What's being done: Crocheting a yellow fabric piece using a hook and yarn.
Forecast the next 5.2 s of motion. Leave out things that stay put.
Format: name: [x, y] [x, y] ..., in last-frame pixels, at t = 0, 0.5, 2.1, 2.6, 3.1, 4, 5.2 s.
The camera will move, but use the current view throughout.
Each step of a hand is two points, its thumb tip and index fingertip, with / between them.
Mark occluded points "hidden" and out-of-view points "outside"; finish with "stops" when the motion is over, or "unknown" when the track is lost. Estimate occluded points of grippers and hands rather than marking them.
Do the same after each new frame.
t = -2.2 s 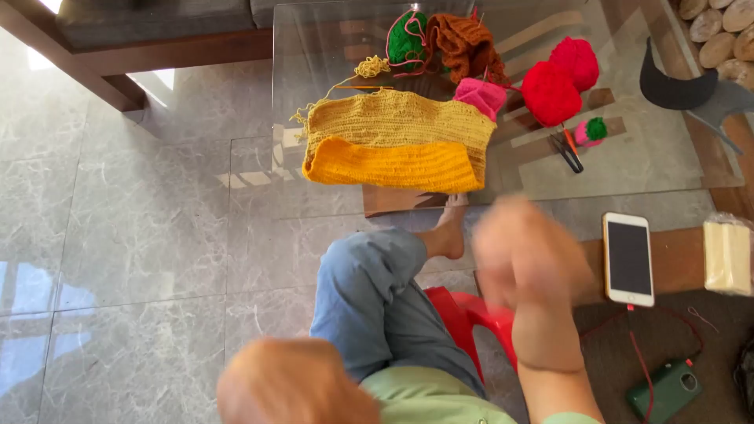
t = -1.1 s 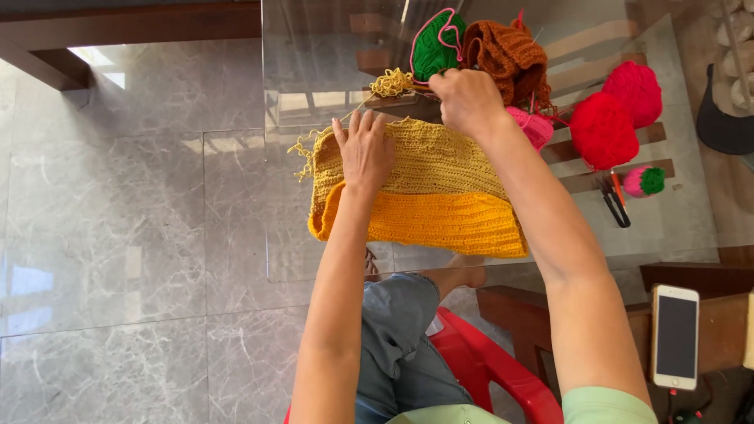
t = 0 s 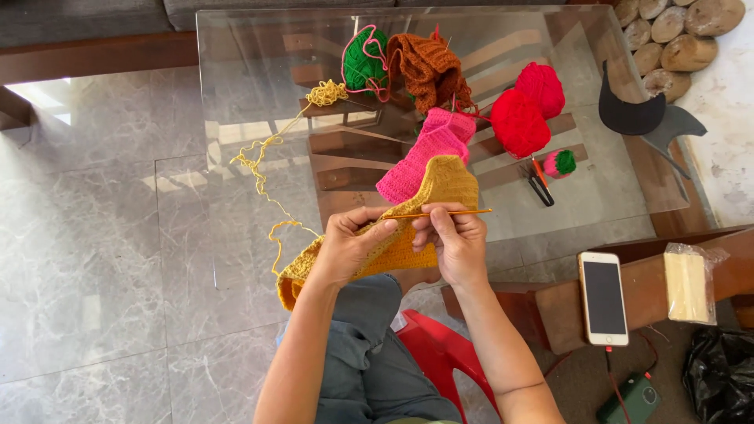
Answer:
yellow and orange crocheted fabric: [389, 241] [375, 254] [384, 288] [462, 389] outside outside outside
orange crochet hook: [437, 213] [432, 222] [417, 267] outside outside outside outside
yellow yarn strand: [253, 165] [253, 165] [253, 165] [350, 231] [289, 229] [296, 327] [306, 423]
left hand: [399, 222]/[396, 209] [392, 219]/[393, 219] [416, 247]/[415, 236] [379, 264]/[332, 283] [184, 203]/[171, 209] [447, 358]/[464, 340] outside
right hand: [438, 210]/[426, 209] [423, 219]/[415, 217] [416, 250]/[411, 237] unknown

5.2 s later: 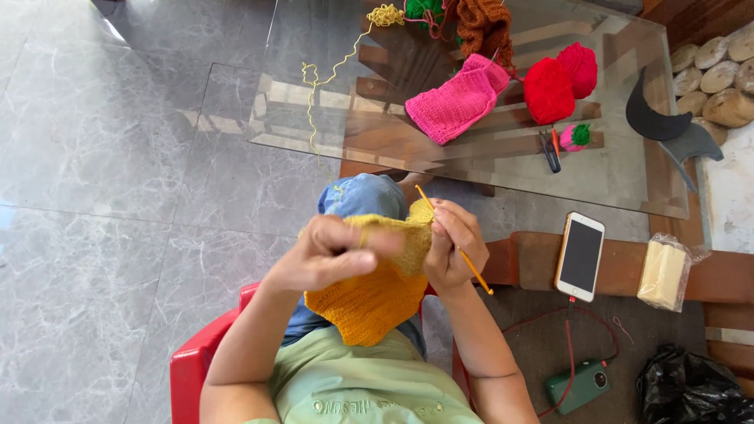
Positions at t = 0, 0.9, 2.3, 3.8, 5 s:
orange crochet hook: [455, 240] [447, 247] [447, 242] [441, 276] [445, 233]
yellow yarn strand: [312, 112] [304, 119] [302, 129] [298, 123] [307, 116]
left hand: [374, 259]/[395, 244] [405, 252]/[373, 166] [382, 273]/[393, 215] [389, 250]/[385, 219] [366, 223]/[354, 232]
right hand: [436, 224]/[435, 213] [431, 238]/[422, 227] [429, 248]/[418, 248] [418, 266]/[415, 252] [434, 230]/[422, 231]

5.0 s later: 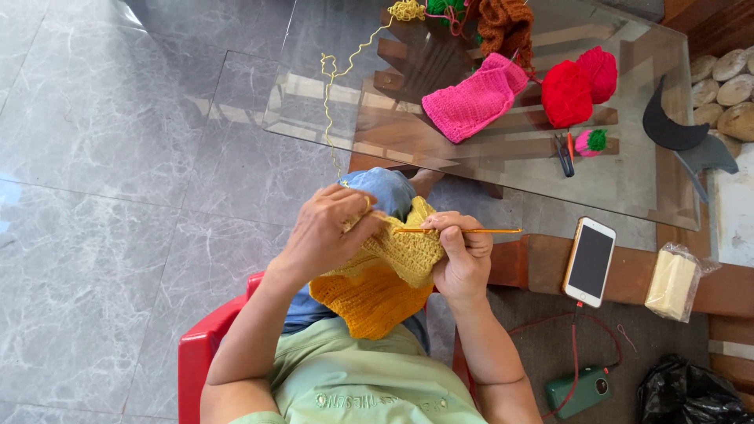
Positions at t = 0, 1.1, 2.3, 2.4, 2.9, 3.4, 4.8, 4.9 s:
yellow and orange crocheted fabric: [379, 271] [378, 233] [394, 232] [447, 215] [386, 269] [387, 275] [373, 265] [374, 265]
orange crochet hook: [459, 231] [339, 239] hidden hidden [405, 240] [465, 244] [444, 235] [443, 235]
yellow yarn strand: [328, 106] [280, 75] [412, 89] [433, 99] [375, 67] [402, 107] [343, 76] [341, 77]
left hand: [381, 217]/[368, 225] [318, 230]/[301, 180] [302, 226]/[294, 164] [322, 229]/[322, 162] [379, 229]/[341, 149] [424, 238]/[414, 177] [386, 211]/[391, 207] [384, 210]/[389, 208]
right hand: [448, 227]/[436, 228] [603, 198]/[628, 193] [452, 293]/[439, 241] [414, 325]/[374, 266] [382, 248]/[391, 222] [450, 232]/[443, 231] [432, 230]/[415, 216] [428, 230]/[412, 214]

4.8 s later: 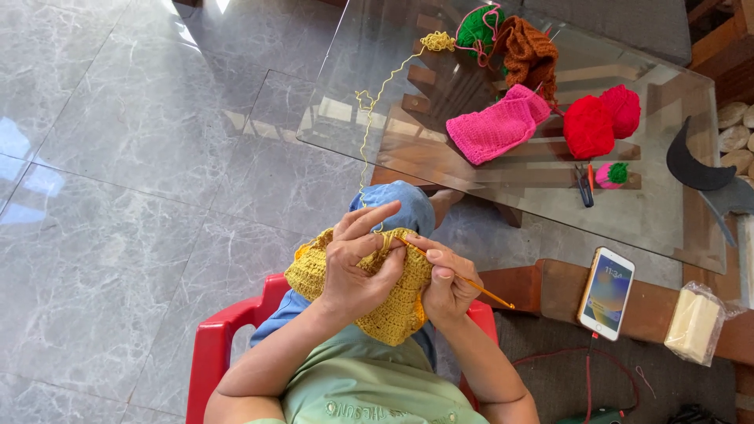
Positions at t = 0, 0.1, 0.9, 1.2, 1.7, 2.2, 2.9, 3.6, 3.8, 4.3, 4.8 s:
orange crochet hook: [457, 274] [456, 275] [467, 258] [469, 268] [470, 282] [465, 261] [484, 261] [468, 240] [473, 242] [480, 248] [478, 263]
left hand: [401, 248]/[406, 245] [399, 247]/[404, 246] [390, 246]/[396, 246] [389, 247]/[394, 249] [398, 241]/[401, 251] [414, 246]/[388, 179] [427, 261]/[415, 207] [413, 258]/[409, 232] [413, 260]/[408, 239] [415, 260]/[410, 242] [425, 259]/[417, 215]
right hand: [445, 269]/[429, 254] [441, 269]/[426, 252] [462, 258]/[442, 256] [452, 265]/[435, 258] [439, 264]/[430, 252] [450, 256]/[433, 247] [471, 259]/[455, 247] [479, 238]/[455, 239] [479, 242]/[456, 243] [478, 245]/[457, 245] [455, 259]/[441, 253]

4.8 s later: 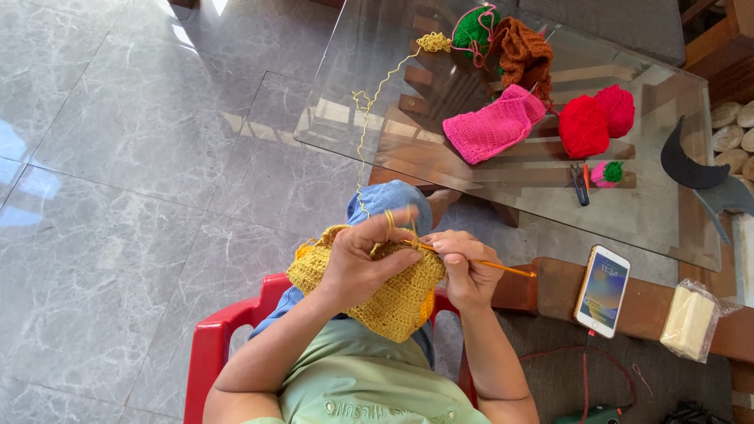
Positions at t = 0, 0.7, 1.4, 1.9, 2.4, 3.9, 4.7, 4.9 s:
yellow and orange crocheted fabric: [383, 294] [344, 268] [382, 305] [383, 305] [397, 288] [398, 294] stops
orange crochet hook: [475, 260] [449, 273] [489, 271] [485, 256] [484, 255] [478, 279] [495, 296] [500, 282]
left hand: [422, 255]/[415, 210] [432, 256]/[409, 194] [417, 268]/[409, 203] [413, 273]/[419, 215] [419, 261]/[417, 240] [419, 263]/[372, 179] [416, 269]/[402, 189] [412, 276]/[413, 199]
right hand: [452, 255]/[438, 249] [431, 259]/[434, 250] [479, 268]/[459, 262] [488, 256]/[467, 254] [482, 251]/[462, 251] [468, 280]/[448, 265] [488, 298]/[464, 282] [494, 286]/[467, 275]

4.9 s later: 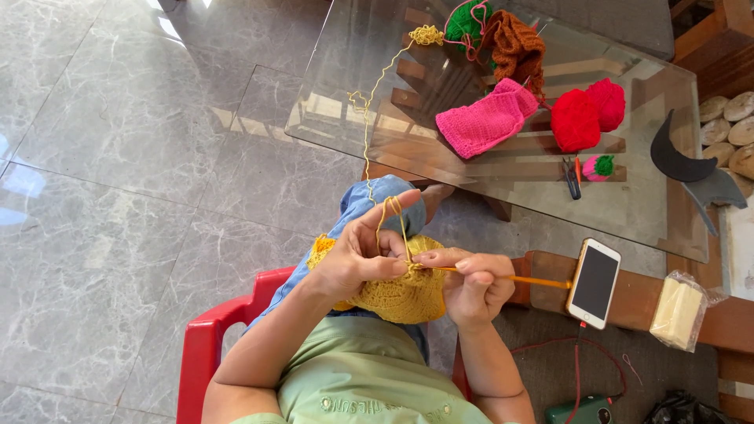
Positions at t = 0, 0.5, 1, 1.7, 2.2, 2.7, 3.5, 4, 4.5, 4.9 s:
yellow and orange crocheted fabric: [391, 291] [393, 291] [395, 292] [391, 293] [388, 288] [361, 283] [390, 292] [391, 290] [382, 287] [388, 290]
orange crochet hook: [495, 277] [473, 261] [440, 273] [438, 271] [461, 266] [443, 307] [460, 242] [460, 258] [436, 272] [473, 267]
yellow yarn strand: [366, 118] [368, 116] [368, 116] [365, 118] [362, 120] [342, 130] [360, 127] [363, 126] [370, 124] [376, 129]
left hand: [407, 272]/[407, 194] [418, 264]/[392, 183] [413, 258]/[370, 180] [409, 271]/[358, 174] [394, 262]/[341, 172] [315, 265]/[329, 275] [390, 275]/[384, 207] [382, 266]/[389, 255] [402, 260]/[396, 207] [395, 260]/[393, 228]
right hand: [489, 280]/[462, 270] [470, 260]/[449, 251] [416, 255]/[420, 250] [418, 259]/[419, 251] [435, 260]/[421, 254] [396, 289]/[385, 280] [459, 241]/[438, 247] [440, 258]/[423, 261] [413, 267]/[412, 254] [469, 270]/[448, 265]

